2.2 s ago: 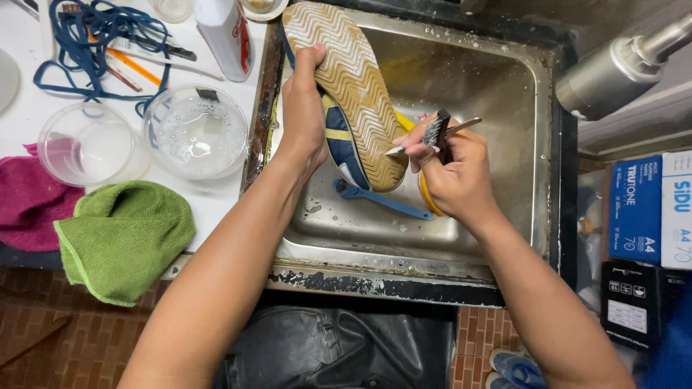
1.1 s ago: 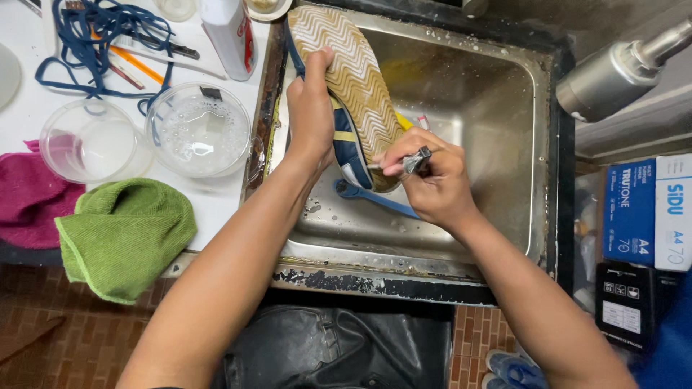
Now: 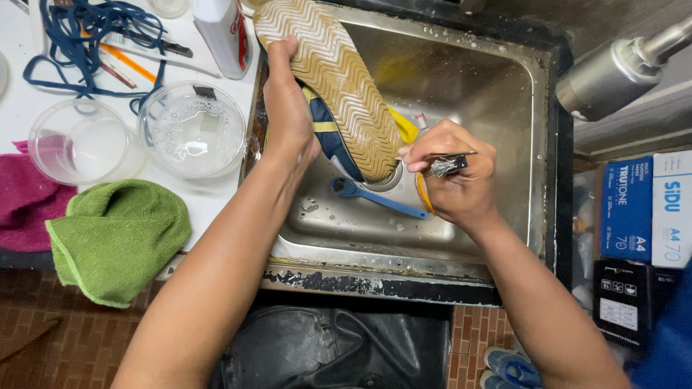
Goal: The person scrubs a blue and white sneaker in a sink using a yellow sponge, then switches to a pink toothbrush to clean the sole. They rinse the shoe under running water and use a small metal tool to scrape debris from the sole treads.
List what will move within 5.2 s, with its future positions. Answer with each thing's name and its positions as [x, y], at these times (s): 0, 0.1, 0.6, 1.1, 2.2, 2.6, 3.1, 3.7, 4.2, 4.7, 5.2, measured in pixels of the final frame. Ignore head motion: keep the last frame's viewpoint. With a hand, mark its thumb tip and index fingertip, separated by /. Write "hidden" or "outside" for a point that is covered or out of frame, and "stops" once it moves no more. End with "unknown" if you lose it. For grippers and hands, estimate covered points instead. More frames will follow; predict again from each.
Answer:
blue sneaker with tan sole: [330, 90] [334, 91] [336, 93] [342, 97] [334, 90] [342, 93] [338, 90] [337, 94] [346, 98] stops
metal tweezers: [437, 156] [426, 159] [430, 147] [433, 147] [439, 132] [445, 136] [474, 130] [430, 146] [463, 123] [434, 148] [466, 122]
small black brush: [447, 166] [434, 168] [437, 150] [436, 149] [438, 136] [449, 137] [481, 133] [425, 152] [468, 124] [433, 154] [474, 125]
left hand: [291, 46]/[307, 51] [301, 45]/[319, 60] [312, 50]/[323, 68] [314, 51]/[327, 65] [301, 44]/[315, 57] [310, 48]/[326, 61] [302, 43]/[319, 56] [311, 46]/[324, 64] [317, 47]/[331, 60] [321, 51]/[334, 62] [321, 51]/[336, 60]
right hand: [416, 155]/[414, 175] [409, 158]/[405, 181] [411, 167]/[412, 174] [408, 157]/[410, 171] [413, 140]/[412, 154] [425, 145]/[418, 157] [449, 127]/[444, 139] [422, 155]/[408, 165] [439, 131]/[434, 148] [411, 158]/[408, 170] [437, 130]/[439, 139]

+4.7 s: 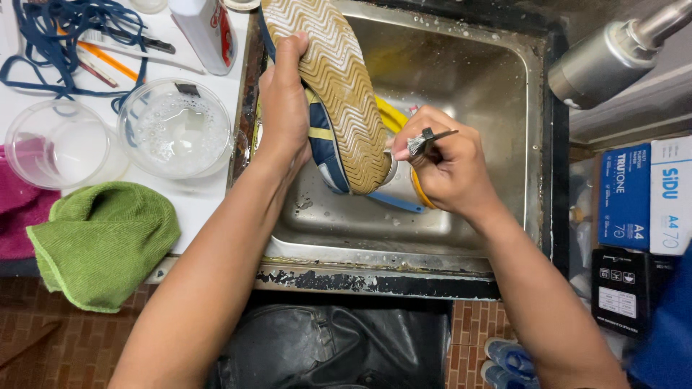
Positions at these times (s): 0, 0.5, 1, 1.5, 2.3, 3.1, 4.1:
metal tweezers: [423, 142] [454, 113] [425, 131] [434, 130] [427, 140] [431, 133] [422, 139]
small black brush: [422, 147] [462, 117] [432, 136] [441, 136] [432, 146] [445, 136] [432, 144]
left hand: [302, 44]/[317, 55] [303, 44]/[320, 53] [308, 45]/[319, 56] [308, 45]/[321, 61] [305, 43]/[317, 56] [305, 44]/[319, 56] [323, 53]/[338, 70]
right hand: [399, 152]/[397, 164] [425, 122]/[427, 132] [439, 139]/[410, 139] [407, 147]/[408, 153] [398, 152]/[403, 164] [396, 153]/[405, 148] [376, 162]/[386, 156]

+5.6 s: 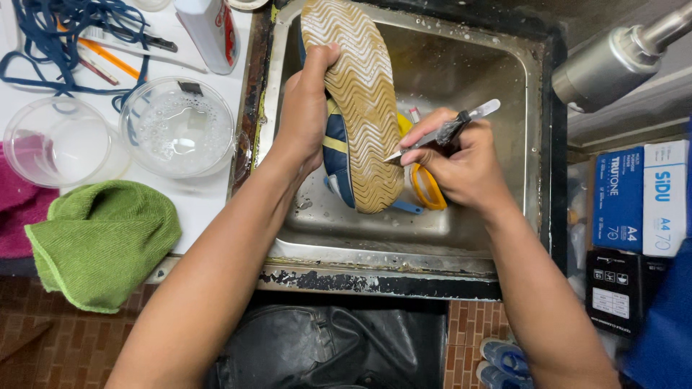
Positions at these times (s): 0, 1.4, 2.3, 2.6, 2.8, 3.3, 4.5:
blue sneaker with tan sole: [353, 105] [339, 98] [348, 113] [344, 101] [340, 99] stops
metal tweezers: [443, 131] [461, 134] [427, 148] [459, 126] [445, 128] [431, 141] [426, 147]
small black brush: [452, 132] [463, 140] [439, 145] [479, 126] [454, 132] [442, 140] [432, 152]
left hand: [336, 55]/[347, 78] [305, 38]/[321, 50] [323, 55]/[344, 74] [317, 48]/[331, 67] [313, 44]/[326, 60] [308, 49]/[323, 63] [309, 48]/[320, 63]
right hand: [399, 157]/[407, 157] [408, 160]/[422, 156] [394, 185]/[400, 179] [425, 163]/[427, 148] [403, 162]/[413, 154] [391, 175]/[400, 166] [383, 172]/[389, 164]

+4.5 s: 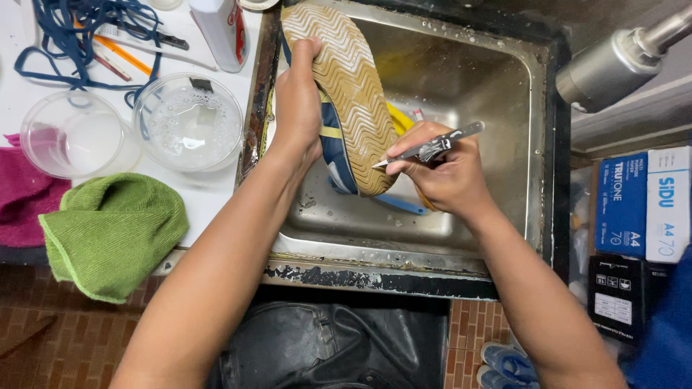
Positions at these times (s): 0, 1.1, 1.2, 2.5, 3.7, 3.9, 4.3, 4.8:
blue sneaker with tan sole: [344, 98] [346, 103] [346, 103] [360, 87] [451, 120] [461, 140] [483, 133] [485, 130]
metal tweezers: [429, 146] [420, 148] [417, 155] [488, 75] [612, 42] [599, 47] [585, 51] [598, 50]
small black brush: [436, 151] [427, 154] [422, 162] [459, 115] [599, 70] [569, 89] [557, 72] [566, 67]
left hand: [317, 48]/[327, 63] [326, 49]/[342, 67] [326, 50]/[342, 67] [340, 47]/[350, 68] [448, 134]/[450, 131] [459, 168]/[460, 145] [477, 169]/[468, 149] [477, 158]/[477, 140]
right hand: [387, 170]/[393, 163] [382, 180]/[388, 173] [381, 185]/[384, 179] [472, 119]/[453, 91] [552, 83]/[551, 66] [553, 87]/[556, 102] [542, 87]/[546, 79] [552, 80]/[557, 73]

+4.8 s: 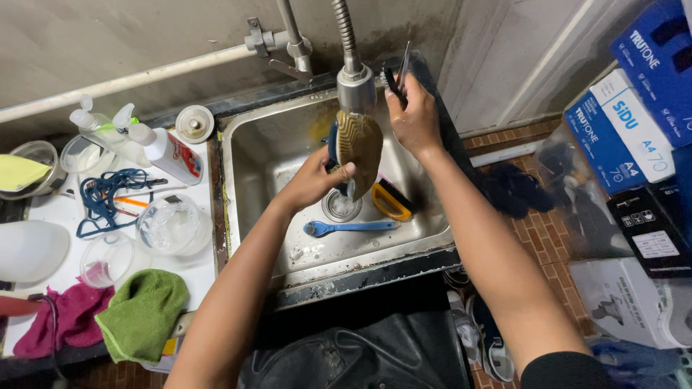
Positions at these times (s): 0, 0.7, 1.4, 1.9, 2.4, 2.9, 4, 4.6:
blue sneaker with tan sole: [356, 149] [238, 148] [241, 160] [258, 162] [265, 169] [268, 172] [257, 167] [253, 169]
metal tweezers: [404, 67] [355, 144] [307, 59] [339, 134] [331, 154] [316, 150] [318, 169] [330, 163]
small black brush: [394, 85] [363, 135] [321, 64] [349, 137] [341, 158] [327, 158] [323, 188] [342, 172]
metal tap lever: [289, 69] [289, 69] [303, 67] hidden hidden hidden hidden hidden
left hand: [359, 169]/[359, 157] [183, 151]/[213, 126] [184, 149]/[229, 127] [244, 140]/[257, 148] [252, 143]/[265, 153] [254, 144]/[267, 154] [246, 147]/[258, 149] [238, 148]/[253, 145]
right hand: [389, 97]/[393, 91] [352, 159]/[349, 160] [310, 52]/[313, 69] [323, 152]/[328, 151] [306, 185]/[313, 175] [296, 178]/[305, 177] [296, 196]/[299, 190] [310, 193]/[315, 185]

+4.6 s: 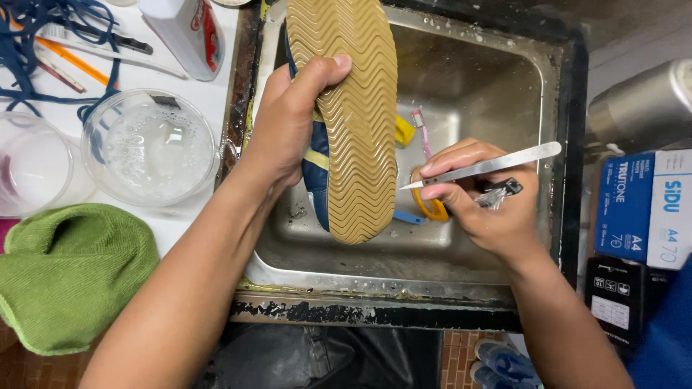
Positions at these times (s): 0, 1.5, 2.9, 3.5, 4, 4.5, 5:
blue sneaker with tan sole: [345, 113] [326, 118] [310, 99] [376, 73] [423, 106] [417, 93] [361, 101]
metal tweezers: [481, 168] [481, 200] [462, 255] outside outside [515, 152] outside
small black brush: [497, 193] [469, 245] [458, 278] [508, 34] [588, 22] [534, 144] outside
left hand: [344, 68]/[358, 69] [290, 62]/[330, 49] [271, 38]/[305, 37] [370, 75]/[371, 59] [411, 129]/[402, 115] [415, 112]/[402, 69] [388, 103]/[369, 87]
right hand: [420, 194]/[432, 185] [430, 217]/[410, 183] [408, 252]/[395, 234] [491, 40]/outside [558, 54]/outside [490, 161]/[480, 158] outside/[500, 6]

